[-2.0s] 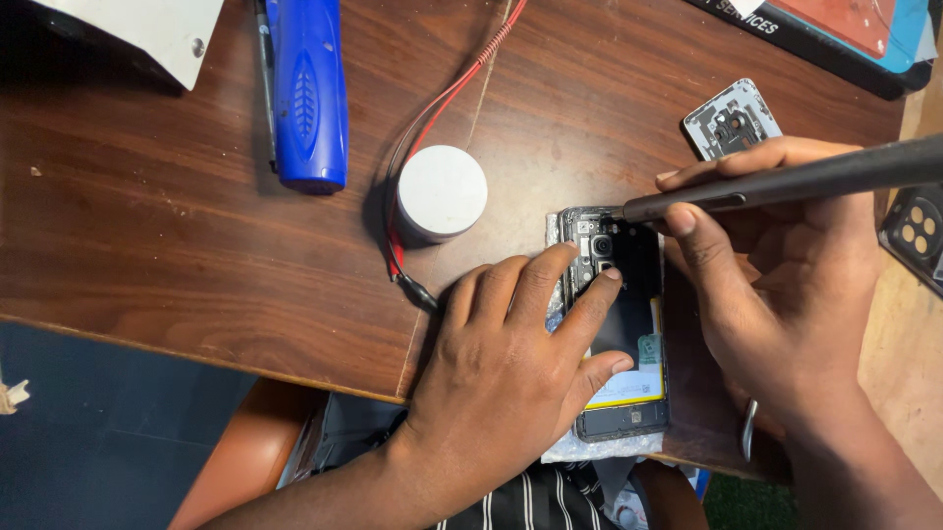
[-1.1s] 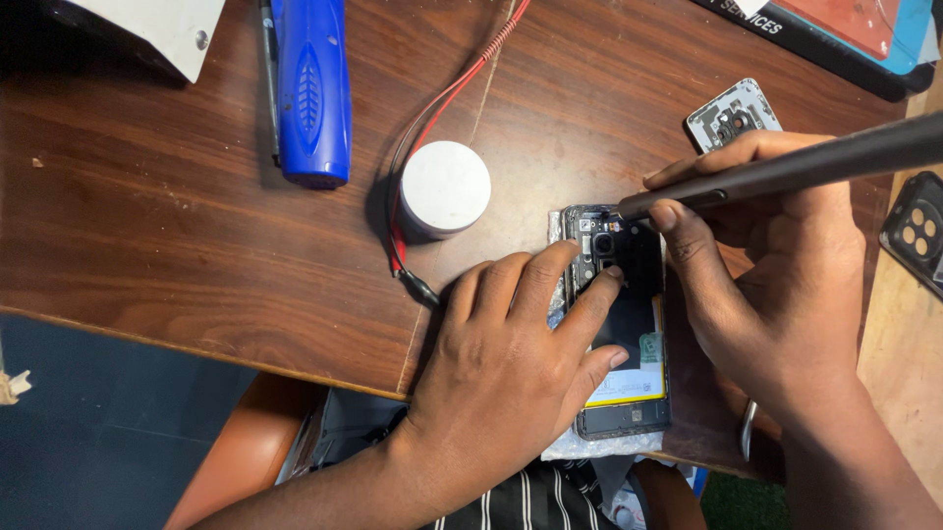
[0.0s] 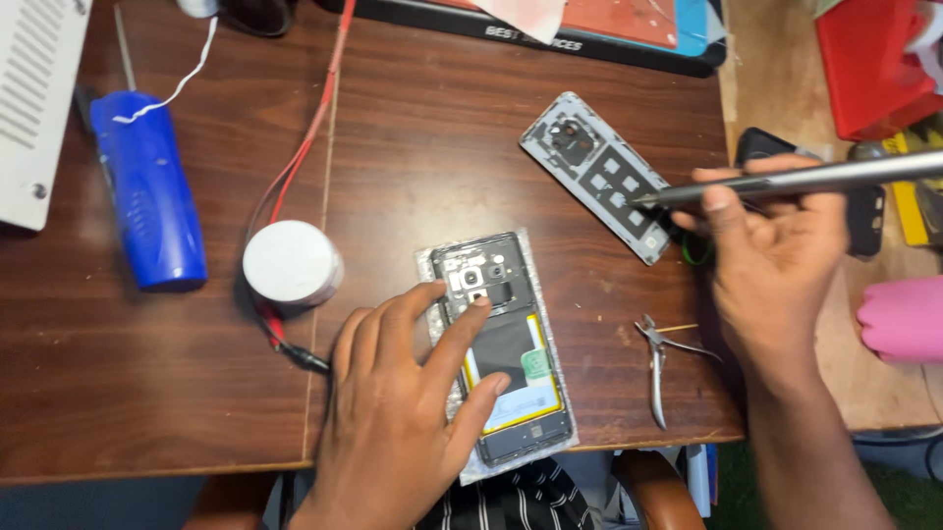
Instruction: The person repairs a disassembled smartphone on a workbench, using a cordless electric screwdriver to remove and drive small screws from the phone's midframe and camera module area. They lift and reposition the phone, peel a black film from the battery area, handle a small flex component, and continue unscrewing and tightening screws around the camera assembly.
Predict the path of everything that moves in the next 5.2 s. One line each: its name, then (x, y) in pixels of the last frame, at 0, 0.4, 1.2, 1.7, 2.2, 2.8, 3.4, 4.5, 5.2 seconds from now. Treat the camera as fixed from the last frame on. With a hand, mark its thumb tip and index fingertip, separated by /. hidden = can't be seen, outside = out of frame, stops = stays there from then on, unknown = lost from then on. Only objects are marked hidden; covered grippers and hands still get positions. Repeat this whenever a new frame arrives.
silver pen-shaped electric screwdriver: (818, 178) (817, 187) (715, 295) (710, 311) (705, 318) (713, 322) (716, 344) (688, 469) (704, 332)
left hand: (500, 383)/(480, 301) (503, 387)/(481, 303) (533, 353)/(523, 340) (523, 356)/(517, 344) (522, 361)/(512, 353) (540, 382)/(523, 367) (532, 380)/(515, 370) (511, 377)/(505, 370) (515, 350)/(509, 345)
right hand: (717, 188)/(757, 169) (724, 192)/(766, 170) (666, 311)/(680, 269) (654, 321)/(684, 290) (650, 328)/(674, 301) (669, 335)/(675, 310) (660, 347)/(693, 325) (596, 428)/(664, 407) (640, 338)/(668, 321)

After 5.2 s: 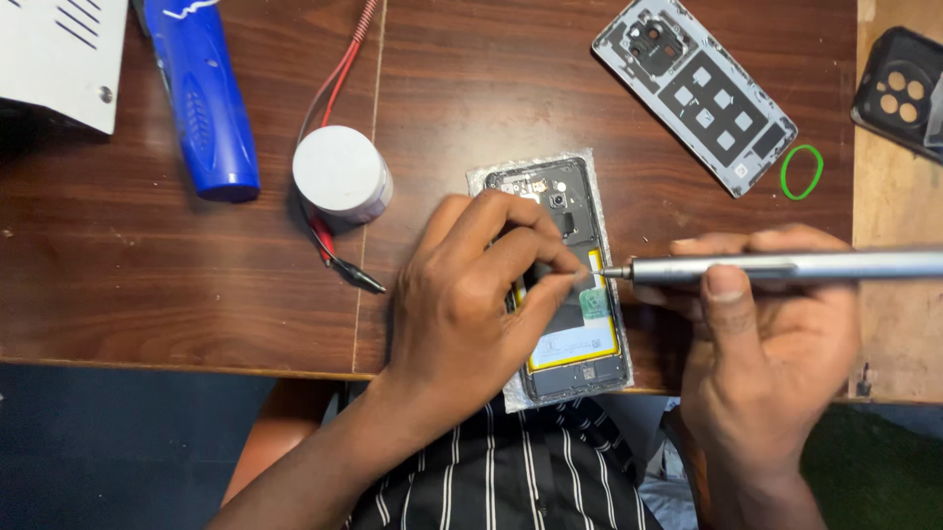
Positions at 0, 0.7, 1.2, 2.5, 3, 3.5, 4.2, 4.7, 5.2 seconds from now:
silver pen-shaped electric screwdriver: (803, 266) (791, 299) (824, 311) (841, 284) (885, 223) (841, 235) (839, 238) (839, 236) (845, 242)
left hand: (571, 277)/(564, 271) (566, 274)/(559, 264) (569, 276)/(564, 262) (573, 281)/(554, 271) (575, 291)/(557, 205) (569, 288)/(554, 218) (571, 289)/(555, 229) stops
right hand: (720, 271)/(756, 255) (673, 282)/(751, 260) (654, 293)/(724, 257) (668, 281)/(731, 243) (708, 223)/(770, 193) (690, 238)/(743, 205) (688, 239)/(738, 207) (690, 239)/(737, 207) (690, 243)/(745, 210)

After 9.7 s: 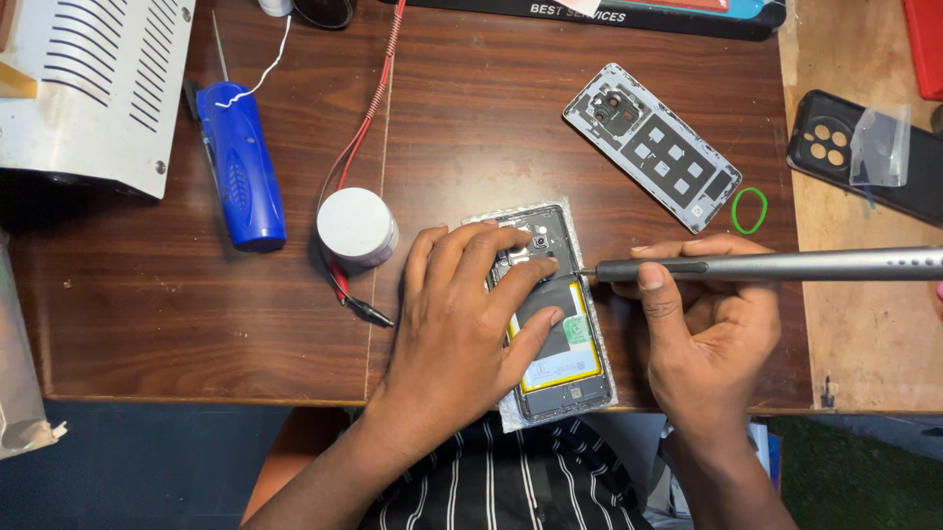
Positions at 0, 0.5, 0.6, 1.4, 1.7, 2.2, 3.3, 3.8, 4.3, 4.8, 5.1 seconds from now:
silver pen-shaped electric screwdriver: (769, 266) (722, 235) (712, 226) (714, 212) (712, 221) (720, 226) (719, 236) (857, 253) (905, 177) (863, 154) (877, 206)
right hand: (649, 268)/(690, 248) (607, 272)/(638, 230) (602, 273)/(625, 228) (604, 266)/(625, 221) (601, 270)/(622, 231) (602, 273)/(624, 233) (601, 275)/(615, 247) (748, 255)/(787, 232) (770, 182)/(812, 155) (759, 165)/(798, 140) (800, 200)/(814, 183)

